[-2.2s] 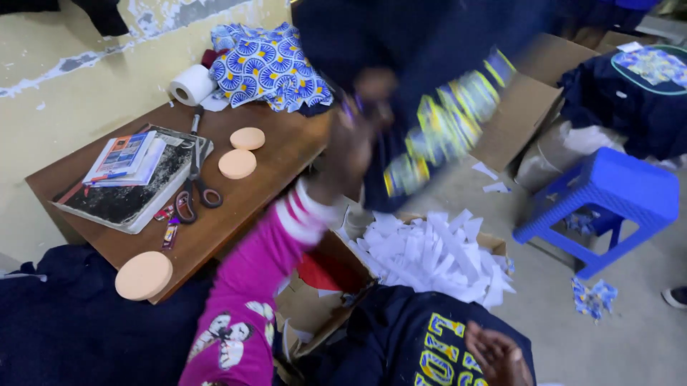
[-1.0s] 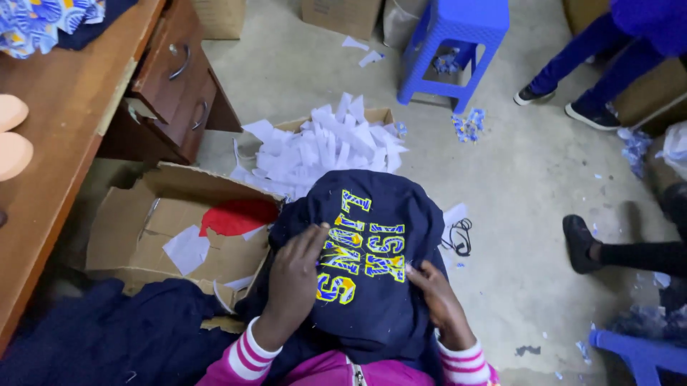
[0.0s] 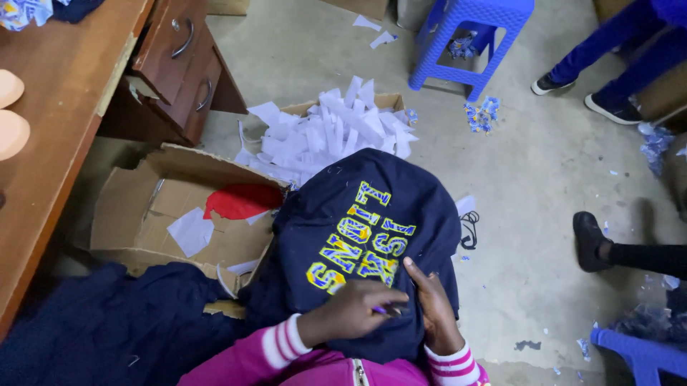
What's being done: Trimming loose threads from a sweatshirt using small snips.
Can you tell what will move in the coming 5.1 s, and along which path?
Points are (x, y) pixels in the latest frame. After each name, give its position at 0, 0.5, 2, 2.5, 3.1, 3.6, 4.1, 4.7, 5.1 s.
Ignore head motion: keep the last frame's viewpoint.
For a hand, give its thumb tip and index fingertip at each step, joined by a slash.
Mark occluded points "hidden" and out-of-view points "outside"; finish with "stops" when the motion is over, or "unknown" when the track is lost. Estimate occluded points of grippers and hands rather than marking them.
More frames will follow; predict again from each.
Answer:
navy sweatshirt with yellow and blue lettering: (365, 247) (372, 251) (375, 254) (375, 253) (376, 254) (374, 256) (371, 254) (351, 249) (353, 246)
small purple thread snips: (386, 310) (370, 274) (382, 287) (384, 289) (384, 292) (379, 288) (389, 333) (342, 307) (338, 295)
left hand: (386, 313)/(401, 298) (375, 287)/(382, 255) (381, 296)/(387, 283) (383, 299)/(389, 283) (383, 299)/(389, 289) (378, 296)/(383, 280) (388, 341)/(398, 324) (354, 320)/(348, 293) (342, 307)/(333, 287)
right hand: (407, 263)/(393, 263) (417, 272)/(412, 285) (413, 279)/(406, 267) (414, 281)/(410, 262) (414, 284)/(410, 264) (413, 288)/(404, 268) (406, 311)/(399, 282) (378, 299)/(372, 288) (379, 291)/(370, 289)

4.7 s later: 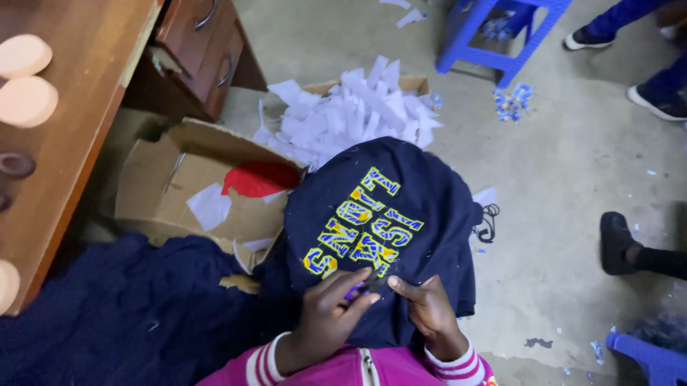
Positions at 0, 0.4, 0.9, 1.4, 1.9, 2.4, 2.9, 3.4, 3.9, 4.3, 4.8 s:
navy sweatshirt with yellow and blue lettering: (370, 231) (373, 227) (439, 180) (402, 216) (399, 221) (397, 222) (399, 221) (396, 221) (390, 224) (401, 224) (403, 227)
small purple thread snips: (361, 287) (357, 275) (271, 236) (382, 280) (380, 280) (379, 282) (383, 283) (382, 281) (385, 284) (390, 286) (392, 285)
left hand: (372, 301)/(367, 274) (360, 287)/(352, 266) (297, 236)/(275, 209) (383, 289)/(380, 268) (376, 289)/(374, 271) (374, 290)/(374, 273) (377, 294)/(377, 275) (378, 293)/(376, 272) (380, 297)/(380, 275) (388, 294)/(386, 275) (389, 296)/(388, 279)
right hand: (395, 283)/(389, 271) (397, 274)/(388, 272) (465, 203)/(475, 173) (407, 284)/(398, 273) (405, 301)/(395, 279) (407, 302)/(393, 283) (406, 295)/(401, 276) (407, 295)/(397, 279) (429, 282)/(403, 277) (415, 289)/(420, 260) (414, 294)/(413, 282)

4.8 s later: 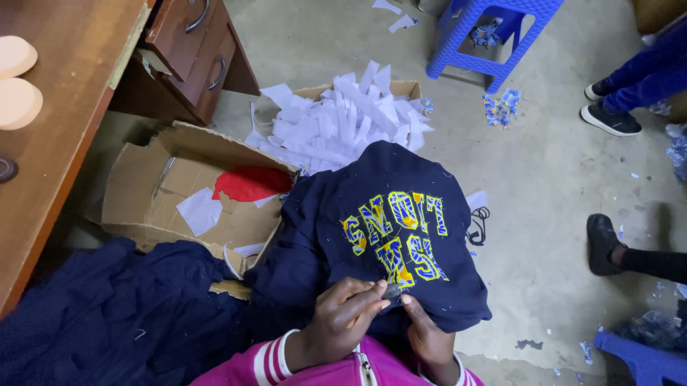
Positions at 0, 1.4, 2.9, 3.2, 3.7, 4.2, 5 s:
navy sweatshirt with yellow and blue lettering: (397, 232) (390, 231) (409, 243) (404, 241) (397, 238) (401, 243) (398, 247)
small purple thread snips: (388, 292) (388, 288) (403, 272) (404, 268) (390, 261) (389, 258) (377, 254)
left hand: (384, 302)/(384, 285) (385, 303)/(385, 282) (399, 286)/(409, 261) (399, 279)/(413, 261) (398, 271)/(409, 264) (385, 267)/(393, 250) (383, 264)/(388, 243)
right hand: (408, 299)/(407, 287) (405, 296)/(408, 284) (443, 271)/(432, 245) (444, 269)/(434, 241) (437, 268)/(433, 236) (432, 280)/(426, 249) (410, 298)/(410, 268)

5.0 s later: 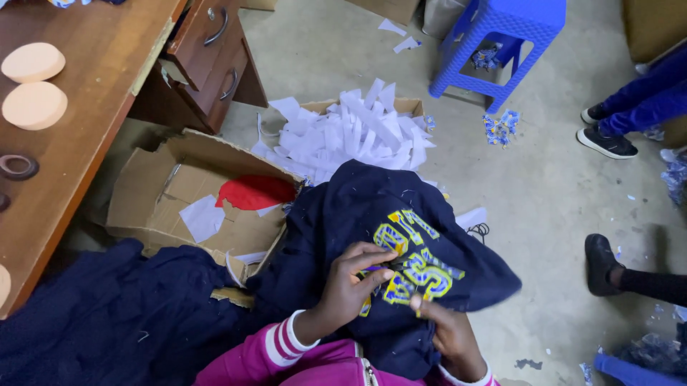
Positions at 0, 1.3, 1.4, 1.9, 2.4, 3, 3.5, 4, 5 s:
small purple thread snips: (384, 266) (389, 284) (389, 284) (400, 287) stops
left hand: (390, 276)/(395, 256) (391, 291)/(400, 283) (390, 291)/(401, 284) (398, 297)/(407, 281) (398, 296)/(408, 282) (396, 296)/(406, 281) (393, 301)/(404, 281) stops
right hand: (414, 311)/(415, 282) (448, 294)/(430, 286) (450, 293)/(430, 285) (448, 301)/(437, 289) (448, 297)/(437, 286) (453, 293)/(436, 284) (445, 302)/(435, 287) (437, 308)/(435, 289) (431, 311)/(432, 292)

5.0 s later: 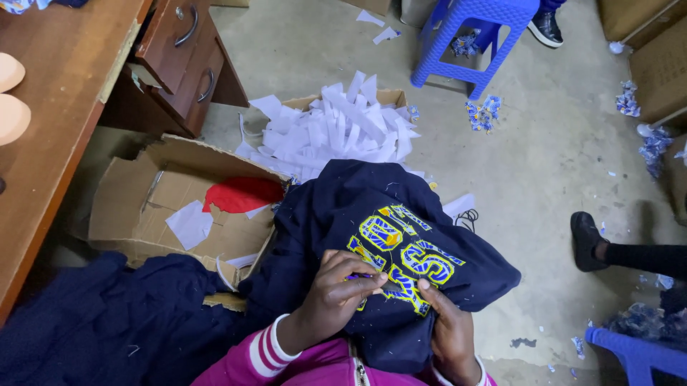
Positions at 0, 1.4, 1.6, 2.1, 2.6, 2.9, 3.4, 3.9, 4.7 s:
small purple thread snips: (380, 283) (378, 303) (381, 297) (382, 292) (368, 279) (343, 258) (350, 270) (352, 267) (357, 270)
left hand: (378, 291)/(386, 280) (382, 313)/(389, 294) (383, 308)/(391, 287) (383, 299)/(392, 288) (374, 289)/(378, 271) (356, 263)/(359, 246) (362, 279)/(366, 258) (360, 281)/(363, 259) (360, 280)/(360, 262)
right hand: (418, 302)/(418, 283) (426, 293)/(419, 271) (421, 303)/(422, 280) (426, 295)/(421, 276) (414, 291)/(405, 271) (414, 272)/(409, 254) (421, 277)/(400, 263) (436, 280)/(423, 261) (422, 284)/(408, 265)

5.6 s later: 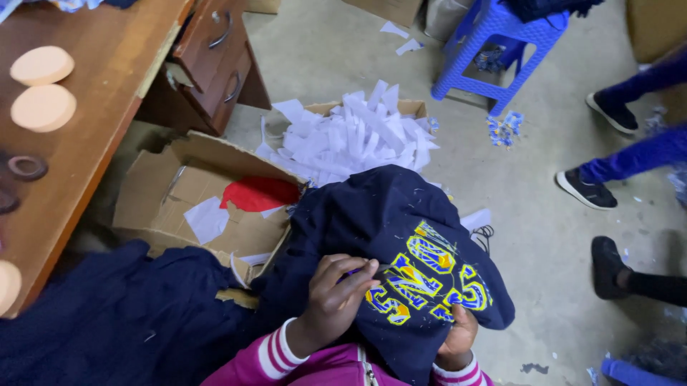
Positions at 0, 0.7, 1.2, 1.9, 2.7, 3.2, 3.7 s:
small purple thread snips: (367, 272) (372, 274) (376, 277) (382, 277) (382, 279) (387, 279) (380, 280)
left hand: (375, 281)/(377, 264) (377, 282)/(375, 267) (379, 283)/(381, 270) (382, 283)/(383, 270) (379, 285)/(383, 268) (383, 284)/(390, 274) (378, 289)/(385, 275)

